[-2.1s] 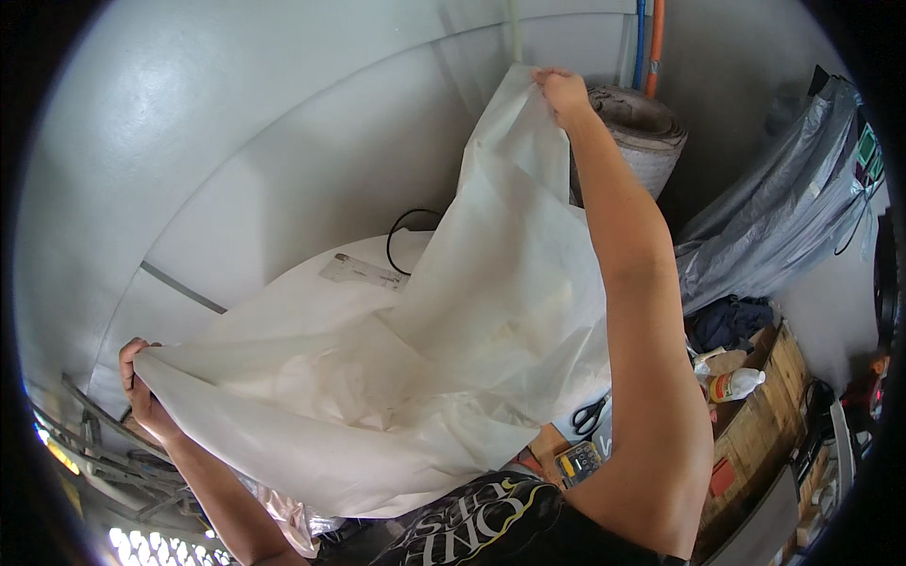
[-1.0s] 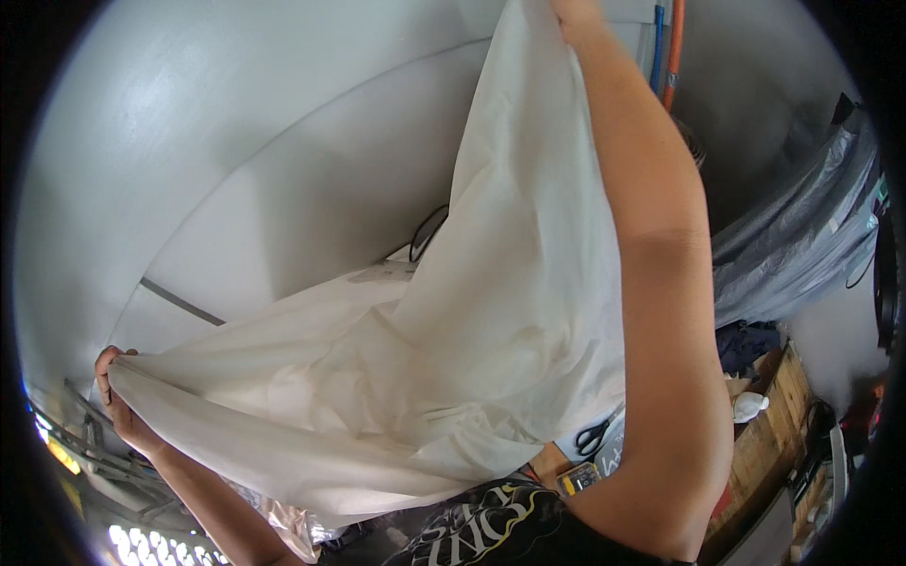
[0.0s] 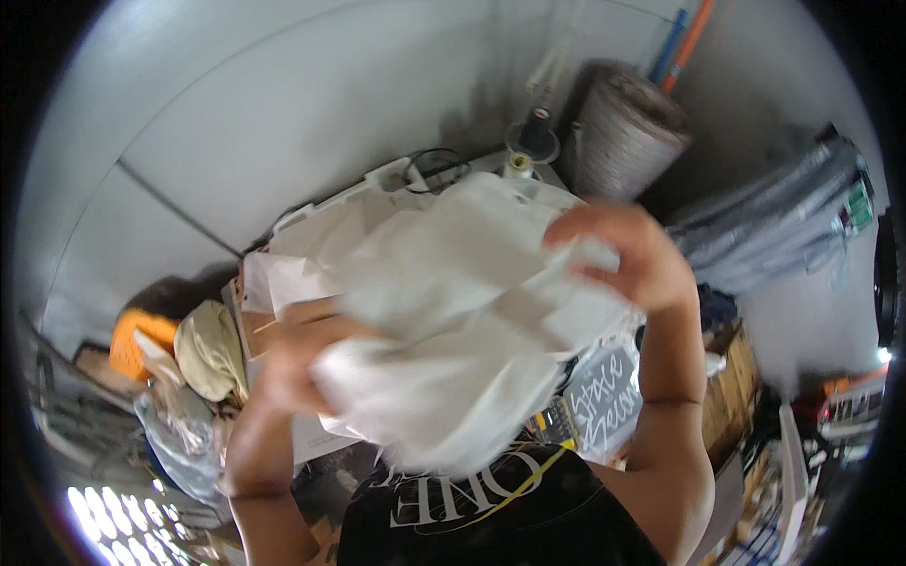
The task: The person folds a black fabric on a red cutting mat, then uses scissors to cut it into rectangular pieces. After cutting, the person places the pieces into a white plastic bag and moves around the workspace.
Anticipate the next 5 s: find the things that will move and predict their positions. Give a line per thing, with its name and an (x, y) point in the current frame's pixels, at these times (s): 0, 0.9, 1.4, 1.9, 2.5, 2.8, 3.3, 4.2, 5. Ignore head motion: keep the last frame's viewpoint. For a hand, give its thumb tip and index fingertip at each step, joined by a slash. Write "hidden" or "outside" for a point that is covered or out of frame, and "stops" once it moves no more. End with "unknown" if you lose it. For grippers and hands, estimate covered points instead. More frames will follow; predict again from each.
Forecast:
large white fabric with red trim: (460, 311) (401, 362) (399, 400) (337, 396) (403, 368) (393, 370) (392, 383) (267, 482) (279, 468)
left hand: (366, 393)/(378, 339) (198, 396)/(175, 355) (395, 478)/(403, 432) (185, 442)/(158, 397) (422, 453)/(412, 423) (340, 430)/(326, 410) (338, 443)/(329, 427) (184, 495)/(175, 481) (211, 512)/(211, 504)
right hand: (571, 269)/(555, 248) (582, 338)/(570, 322) (399, 486)/(388, 459) (470, 400)/(470, 379) (448, 468)/(439, 458) (462, 259)/(463, 260) (413, 208)/(403, 206) (395, 372)/(397, 366) (420, 453)/(421, 441)

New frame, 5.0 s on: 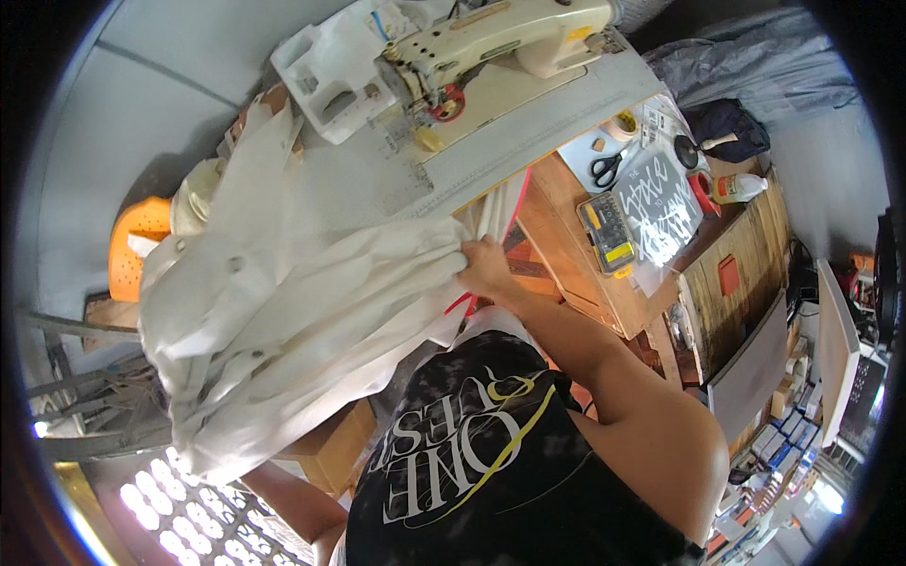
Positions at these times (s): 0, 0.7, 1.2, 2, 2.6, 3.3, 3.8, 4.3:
large white fabric with red trim: (297, 311) (339, 315) (288, 241) (496, 318) (477, 249) (483, 257) (485, 240) (478, 238)
left hand: (222, 401)/(222, 389) (332, 409)/(338, 403) (337, 347)/(320, 319) (443, 357)/(446, 354) (391, 353)/(389, 346) (418, 354)/(419, 339) (401, 324)/(400, 305) (408, 306)/(405, 313)
right hand: (464, 268)/(463, 254) (311, 200)/(324, 198) (281, 112)/(278, 86) (551, 291)/(556, 277) (450, 137)/(460, 130) (457, 193)/(460, 171) (475, 173)/(493, 164) (449, 156)/(456, 141)

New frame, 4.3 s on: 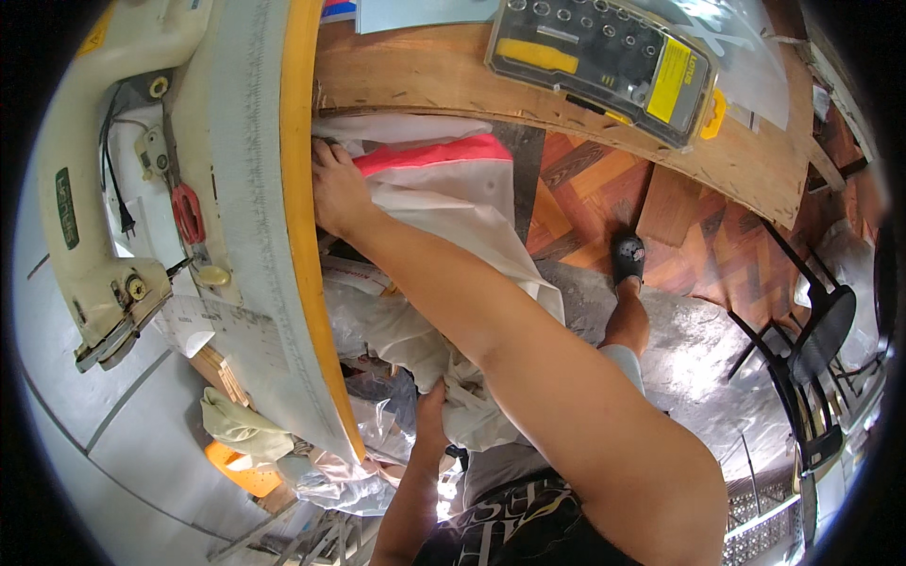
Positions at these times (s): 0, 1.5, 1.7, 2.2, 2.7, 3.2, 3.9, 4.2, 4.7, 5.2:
large white fabric with red trim: (453, 226) (503, 214) (505, 216) (522, 218) (468, 254) (457, 329) (468, 237) (454, 205) (462, 227) (457, 211)
left hand: (443, 378)/(455, 374) (461, 186)/(449, 175) (472, 182)/(459, 171) (499, 178)/(489, 165) (451, 335)/(438, 312) (497, 469)/(492, 456) (490, 282)/(482, 266) (495, 252)/(486, 235) (358, 177)/(330, 173) (374, 146)/(375, 141)
right hand: (307, 194)/(299, 169) (711, 194)/(696, 154) (699, 193)/(687, 159) (686, 187)/(672, 165) (751, 251)/(740, 256) (517, 225)/(530, 200) (393, 144)/(397, 135) (351, 135)/(364, 123) (381, 158)/(382, 143) (406, 129)/(389, 113)

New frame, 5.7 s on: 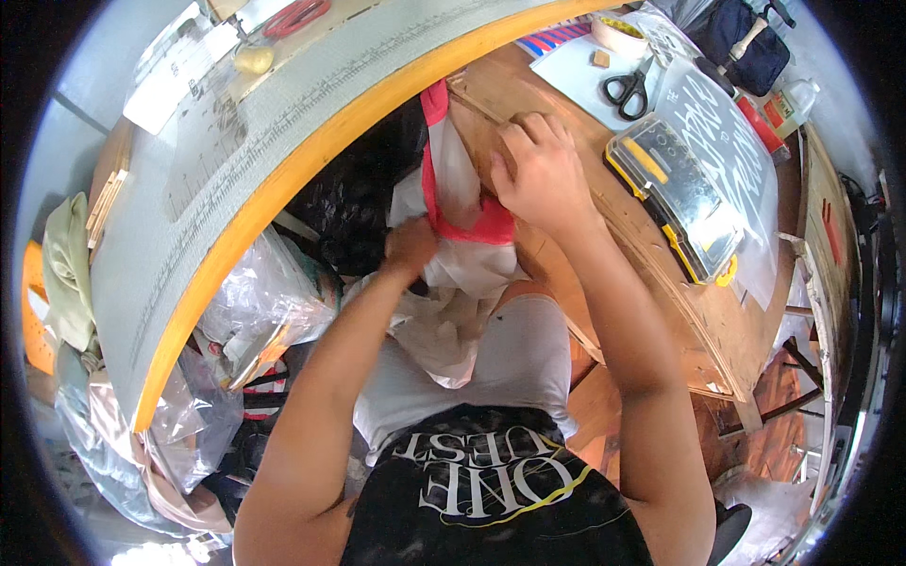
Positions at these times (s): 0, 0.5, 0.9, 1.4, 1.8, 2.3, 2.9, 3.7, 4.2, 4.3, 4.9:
large white fabric with red trim: (453, 262) (456, 249) (463, 254) (439, 273) (432, 252) (457, 267) (475, 289) (466, 294) (428, 297) (433, 305) (343, 385)
left hand: (432, 236)/(428, 231) (440, 126)/(425, 106) (446, 135)/(442, 133) (459, 200)/(450, 192) (432, 137)/(399, 121) (424, 135)/(402, 126) (453, 176)/(444, 179) (482, 258)/(476, 233) (477, 288)/(460, 259) (460, 321)/(444, 305) (358, 386)/(354, 375)
right hand: (500, 158)/(503, 129) (505, 158)/(503, 134) (509, 163)/(506, 142) (509, 159)/(509, 144) (505, 159)/(505, 143) (498, 164)/(500, 146) (498, 164)/(497, 140) (491, 162)/(494, 142) (501, 165)/(501, 144) stops

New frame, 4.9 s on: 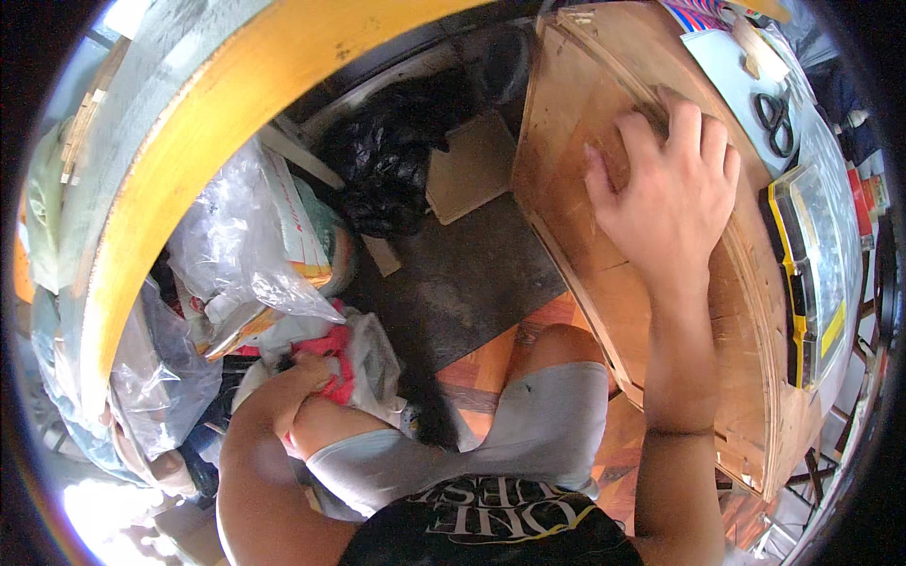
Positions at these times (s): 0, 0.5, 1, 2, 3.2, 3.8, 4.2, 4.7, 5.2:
large white fabric with red trim: (340, 371) (417, 323) (417, 323) hidden hidden hidden hidden hidden hidden
black plastic bag: (385, 158) (395, 149) (348, 255) (292, 464) stops
small black fabric scrap: hidden hidden hidden (187, 183) (71, 109) (120, 65) (65, 219) (57, 419) (119, 507)
white foam tray: hidden hidden hidden hidden hidden hidden (127, 18) (40, 226) (58, 376)
left hand: (359, 363)/(356, 348) (396, 186)/(390, 167) unknown
right hand: (610, 149)/(633, 131) (608, 139)/(632, 130) (605, 150)/(628, 129) (551, 480)/(561, 470) (349, 70)/(370, 64) (691, 70)/(683, 73) (681, 110)/(669, 113) (660, 136)/(656, 143) (536, 213)/(568, 227)

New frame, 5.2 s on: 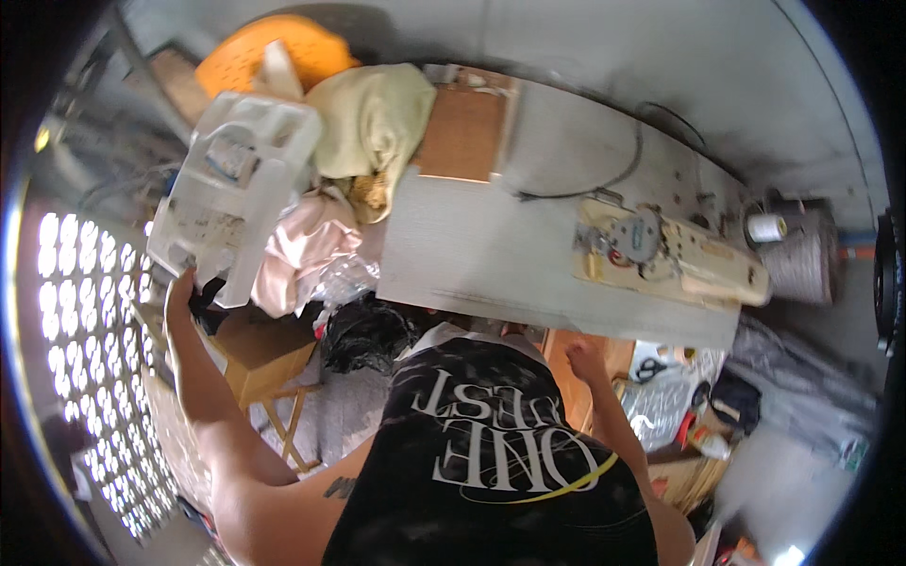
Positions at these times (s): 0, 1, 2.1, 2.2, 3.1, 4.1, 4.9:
small black fabric scrap: (207, 304) (281, 326) hidden hidden (666, 385) hidden (680, 119)
white foam tray: (234, 191) (262, 171) (278, 162) stops
red-handled scissors: hidden hidden (647, 353) (655, 372) (665, 411) stops
black power cord: (630, 163) (630, 163) (630, 163) (630, 163) (630, 163) (642, 134) (750, 157)
left hand: (193, 265)/(201, 277) (276, 266)/(277, 268) (629, 362)/(640, 336) (634, 383)/(649, 359) (677, 374)/(672, 366) (561, 99)/(555, 97) (700, 80)/(703, 72)
right hand: (565, 346)/(567, 351) (525, 231)/(527, 221) (646, 359)/(634, 348) (655, 358)/(646, 347) (680, 364)/(679, 363) (815, 328)/(817, 322) (804, 322)/(807, 318)

